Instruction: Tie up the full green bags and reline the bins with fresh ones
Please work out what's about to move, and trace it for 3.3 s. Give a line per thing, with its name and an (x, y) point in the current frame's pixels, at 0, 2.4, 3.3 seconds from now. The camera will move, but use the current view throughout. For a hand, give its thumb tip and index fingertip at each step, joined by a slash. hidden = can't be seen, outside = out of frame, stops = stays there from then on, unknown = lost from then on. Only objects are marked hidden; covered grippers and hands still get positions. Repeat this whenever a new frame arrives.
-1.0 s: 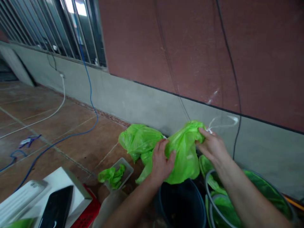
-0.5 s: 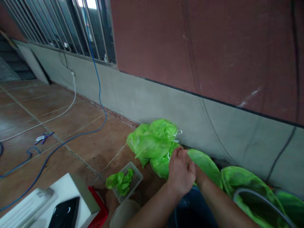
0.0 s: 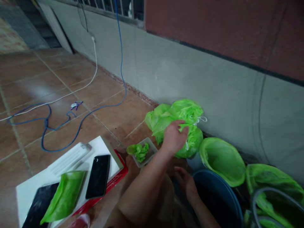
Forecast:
fresh green bin liner: (138, 151) outside outside

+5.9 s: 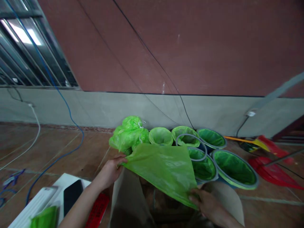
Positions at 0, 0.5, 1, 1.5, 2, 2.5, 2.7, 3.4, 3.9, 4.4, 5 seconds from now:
fresh green bin liner: (164, 170) (167, 167) (168, 175) (171, 188) (168, 186) (169, 188) (167, 187) (149, 174) (138, 187) (141, 196) (156, 193)
left hand: (124, 169)/(128, 163) (146, 205)/(155, 206) (160, 214)/(165, 198) (141, 156)/(147, 158) unknown
right hand: (191, 195)/(189, 195) (144, 173)/(146, 171) (156, 176)/(154, 175) (164, 187)/(160, 179) (175, 213)/(169, 204) (175, 210)/(170, 205) (175, 209)/(170, 204) (140, 199)/(133, 195) (157, 176)/(157, 170) (168, 173)/(164, 175) (192, 174)/(194, 168)

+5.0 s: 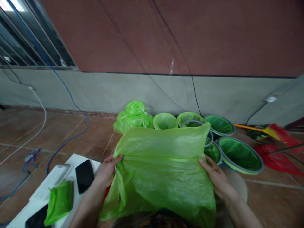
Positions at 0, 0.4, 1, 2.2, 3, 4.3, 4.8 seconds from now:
fresh green bin liner: (161, 174) (168, 163) (177, 169) (175, 166) (145, 164) (157, 140) (167, 148)
left hand: (125, 158)/(124, 157) (121, 152)/(118, 140) (124, 152)/(125, 143) (126, 145)/(127, 147) (123, 138)/(122, 141) (149, 126)/(148, 127) (169, 140)/(167, 140)
right hand: (199, 159)/(201, 153) (221, 162)/(219, 153) (222, 167)/(220, 154) (232, 155)/(227, 160) unknown

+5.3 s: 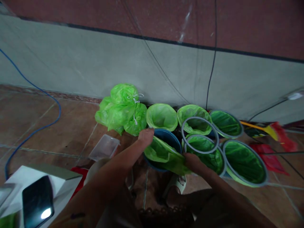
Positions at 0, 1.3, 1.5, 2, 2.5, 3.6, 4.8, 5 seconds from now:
right hand: (186, 161)/(182, 159) (177, 153)/(176, 154) (187, 151)/(185, 152) (193, 154)/(190, 156) (184, 150)/(182, 146) (181, 143)/(180, 140) (178, 139)/(175, 140) (184, 137)/(181, 136)

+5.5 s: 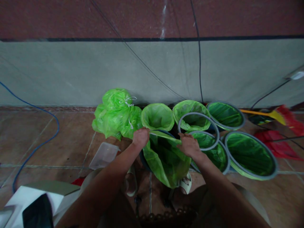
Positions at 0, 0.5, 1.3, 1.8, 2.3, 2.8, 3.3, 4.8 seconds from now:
right hand: (179, 145)/(178, 136) (176, 136)/(175, 139) (173, 146)/(174, 132) (183, 144)/(181, 145) (175, 148)/(176, 134) (182, 144)/(181, 146) (170, 149)/(170, 136) (177, 140)/(174, 141)

